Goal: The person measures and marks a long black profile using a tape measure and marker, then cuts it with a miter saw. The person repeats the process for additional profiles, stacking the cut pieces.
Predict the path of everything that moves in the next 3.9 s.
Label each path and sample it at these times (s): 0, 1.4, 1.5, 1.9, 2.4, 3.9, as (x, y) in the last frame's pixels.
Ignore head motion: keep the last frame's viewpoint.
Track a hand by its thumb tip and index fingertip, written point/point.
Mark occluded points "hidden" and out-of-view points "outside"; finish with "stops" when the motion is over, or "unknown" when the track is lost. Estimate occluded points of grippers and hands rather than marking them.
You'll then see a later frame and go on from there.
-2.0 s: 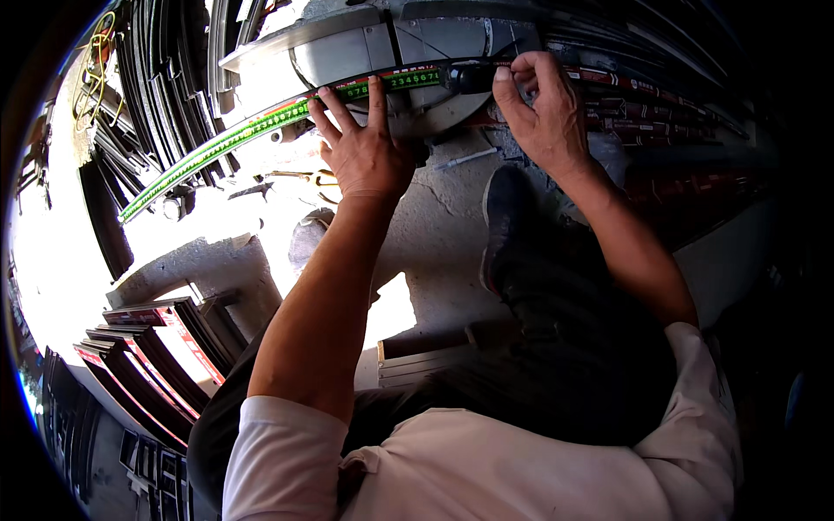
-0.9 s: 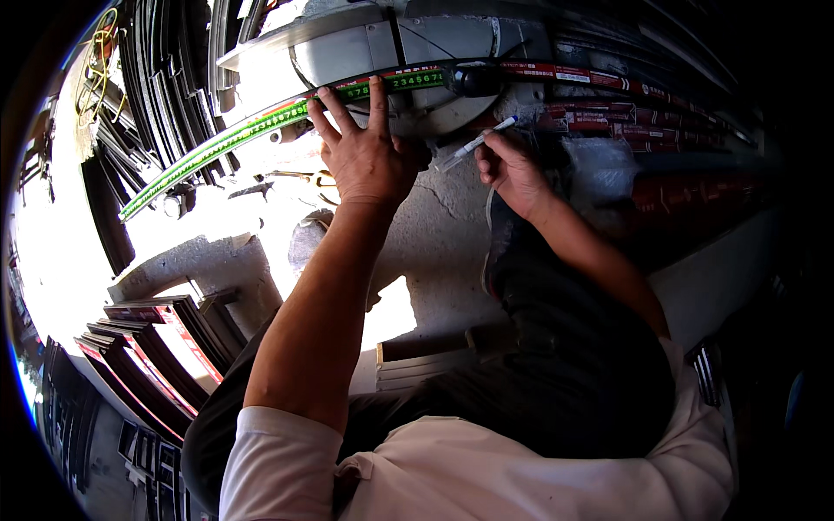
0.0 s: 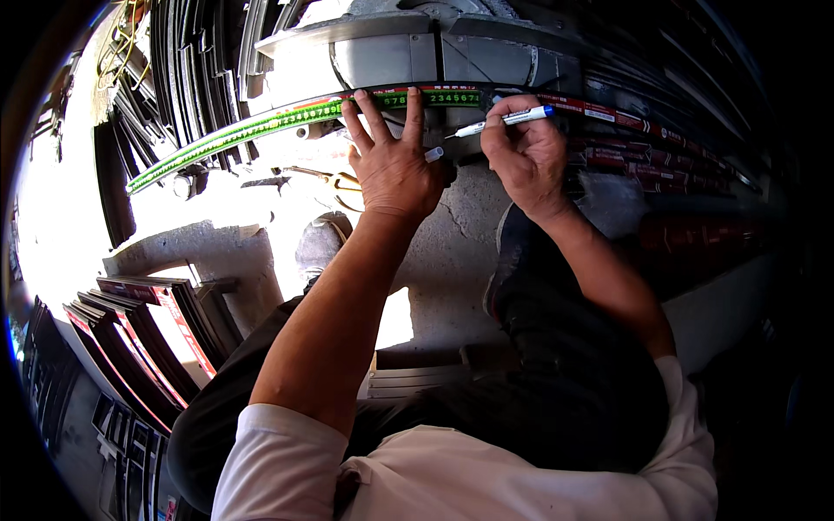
long black profile with red printed film: (437, 86) (397, 90) stops
white marker with blue end: (503, 121) (430, 57) stops
right hand: (481, 122)/(485, 117) (415, 75)/(419, 70) stops

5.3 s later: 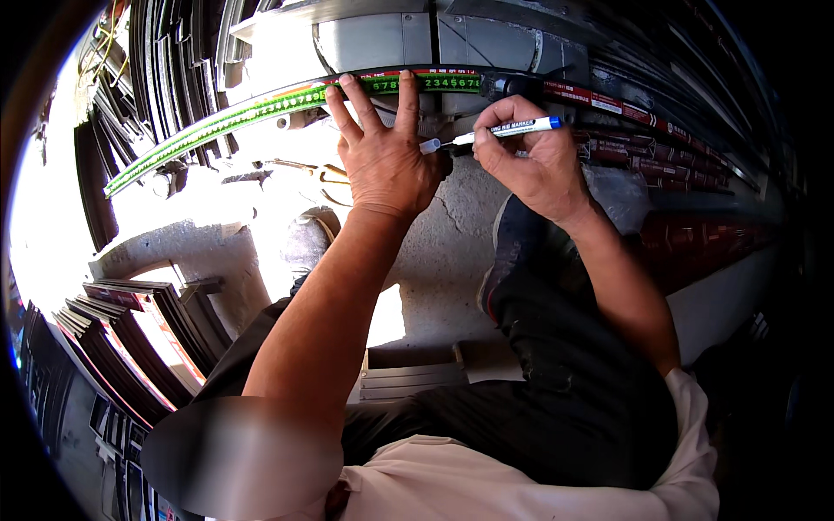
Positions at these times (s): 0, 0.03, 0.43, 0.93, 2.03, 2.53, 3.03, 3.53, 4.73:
long black profile with red printed film: (430, 70) (431, 70) (431, 69) (437, 70) (432, 71) (429, 70) (421, 74) (410, 83) (422, 85)
black tape measure with green blade: (511, 86) (511, 86) (511, 86) (511, 86) (492, 83) (483, 82) (481, 85) (481, 88) (500, 196)
white marker with blue end: (508, 130) (505, 129) (472, 131) (471, 132) (505, 157) stops
translucent marker cap: (430, 146) (429, 146) (430, 144) (432, 146) (484, 162) stops
left hand: (431, 149)/(407, 73) (432, 148)/(407, 72) (437, 145)/(407, 72) (438, 142)/(403, 73) (419, 144)/(402, 74) (417, 143)/(404, 73) (400, 132)/(374, 76) (282, 99)/(266, 87) (261, 118)/(240, 136)
right hand: (476, 138)/(480, 133) (474, 139)/(478, 134) (441, 142)/(447, 140) (443, 132)/(448, 145) (475, 86)/(492, 67) (477, 85)/(482, 68) (476, 94)/(474, 76) (480, 102)/(477, 85) (493, 200)/(491, 188)

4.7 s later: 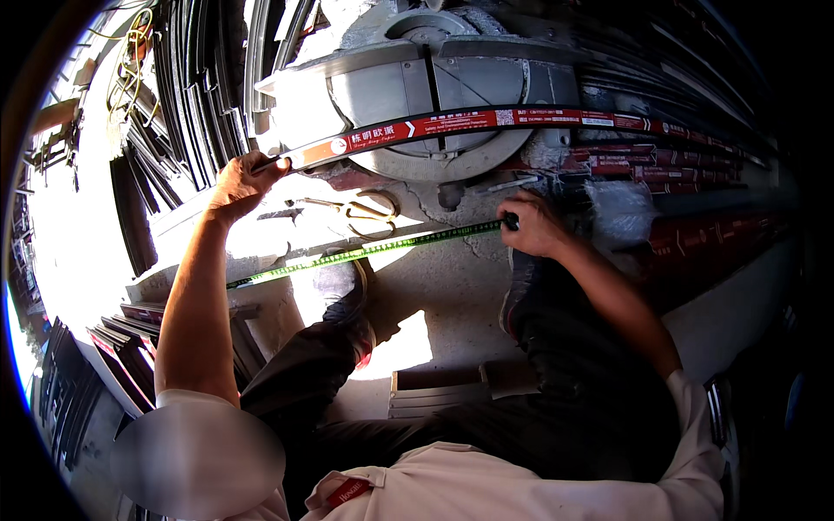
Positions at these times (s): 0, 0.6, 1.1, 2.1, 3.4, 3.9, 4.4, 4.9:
long black profile with red printed film: (430, 125) (447, 119) (441, 119) (449, 78) (434, 77) (449, 76) (438, 74) (426, 75)
miter saw head with teal handle and grey blade guard: hidden hidden hidden outside outside outside outside (487, 20)
left hand: (290, 163)/(272, 178) (283, 160)/(266, 175) (291, 154)/(273, 164) (310, 110)/(273, 115) (313, 109)/(269, 125) (318, 107)/(270, 119) (323, 102)/(275, 114) (318, 103)/(276, 122)
right hand: (505, 226)/(502, 214) (598, 124)/(596, 131) (609, 111)/(605, 112) (621, 84)/(620, 86) (668, 49)/(661, 51) unknown

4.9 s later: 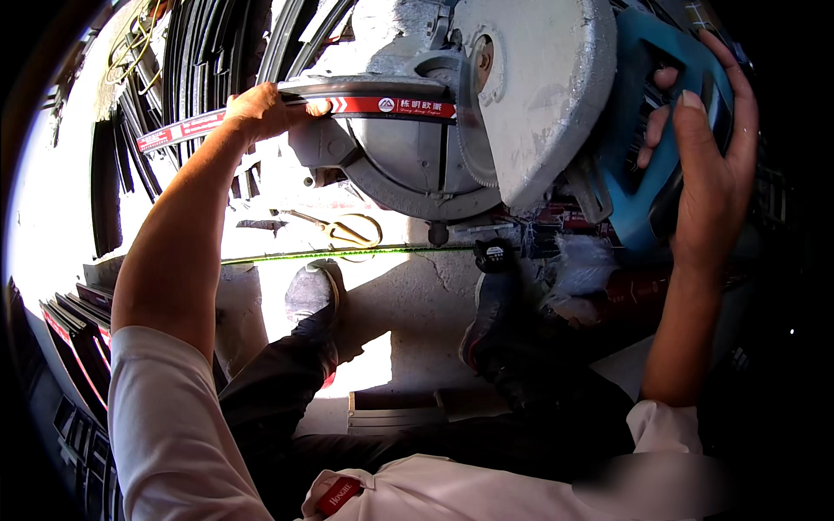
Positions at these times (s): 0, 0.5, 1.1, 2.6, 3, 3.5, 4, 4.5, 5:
long black profile with red printed film: (437, 109) (436, 109) (439, 110) (355, 151) (316, 179) (199, 212) (160, 272) (102, 337) (82, 371)
miter saw head with teal handle and grey blade guard: (554, 98) (554, 97) (561, 78) outside stops
left hand: (329, 114)/(278, 122) (326, 116)/(273, 117) (330, 115)/(278, 126) (280, 157)/(276, 150) (286, 185)/(281, 178) (96, 268)/(60, 289) (63, 324)/(50, 298) unknown
right hand: (686, 99)/(692, 46) (691, 101)/(695, 44) (701, 68)/(695, 18) (428, 69)/outside (349, 196)/(356, 164) (390, 180)/(394, 158) (402, 226)/(425, 211) (409, 290)/(453, 281) (444, 341)/(498, 324)

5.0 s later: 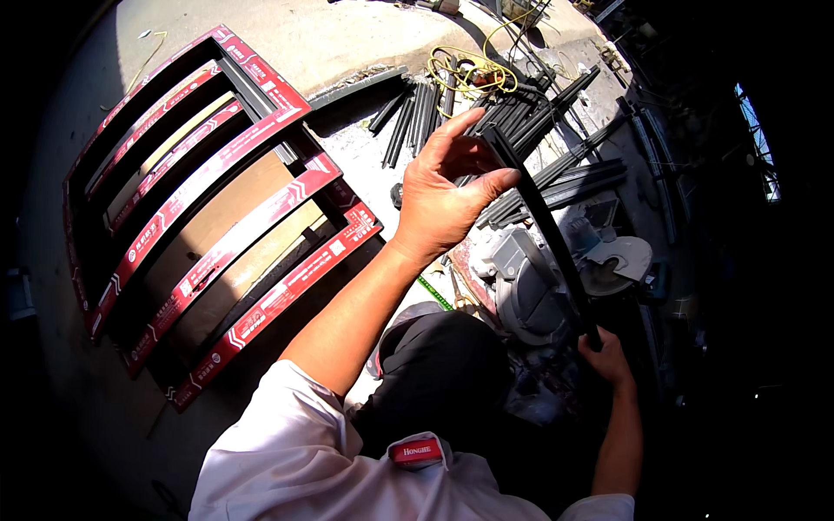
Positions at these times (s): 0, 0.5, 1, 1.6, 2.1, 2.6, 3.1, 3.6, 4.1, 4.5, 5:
long black profile with red printed film: (563, 254) (560, 260) (553, 259) (545, 259) (539, 267) (536, 268) (533, 266) (529, 265) stops
left hand: (515, 182)/(481, 113) (508, 193)/(483, 122) (508, 201)/(474, 125) (496, 211)/(473, 140) (488, 216)/(447, 130) (483, 222)/(434, 130) (479, 218)/(458, 152) (476, 217)/(440, 138) (474, 218)/(440, 143) (471, 218)/(447, 153) (469, 216)/(445, 154)
right hand: (579, 338)/(586, 343) (578, 347)/(582, 349) (576, 349)/(581, 352) (572, 353)/(577, 358) (568, 357)/(576, 360) (565, 358)/(572, 360) stops

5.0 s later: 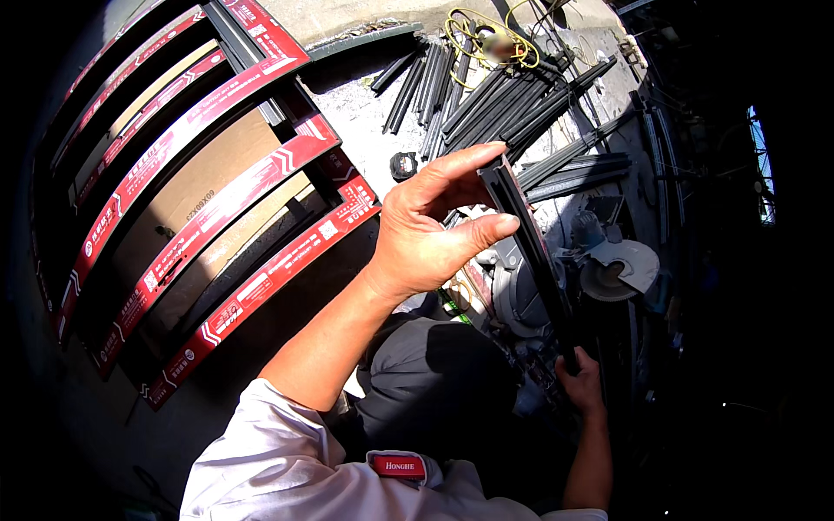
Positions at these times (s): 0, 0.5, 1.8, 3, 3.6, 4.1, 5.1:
long black profile with red printed film: (546, 276) (545, 275) (540, 273) (532, 271) (539, 297) (521, 282) (530, 289)
left hand: (513, 231)/(497, 147) (508, 230)/(490, 148) (502, 229)/(483, 150) (492, 223)/(471, 147) (442, 174)/(420, 124) (497, 259)/(521, 229) (478, 215)/(485, 205)
right hand: (558, 364)/(565, 366) (568, 357)/(560, 352) (565, 354)/(557, 350) (559, 351)/(554, 348) (531, 328)/(546, 322) (509, 286)/(518, 284) (547, 304)/(553, 305)

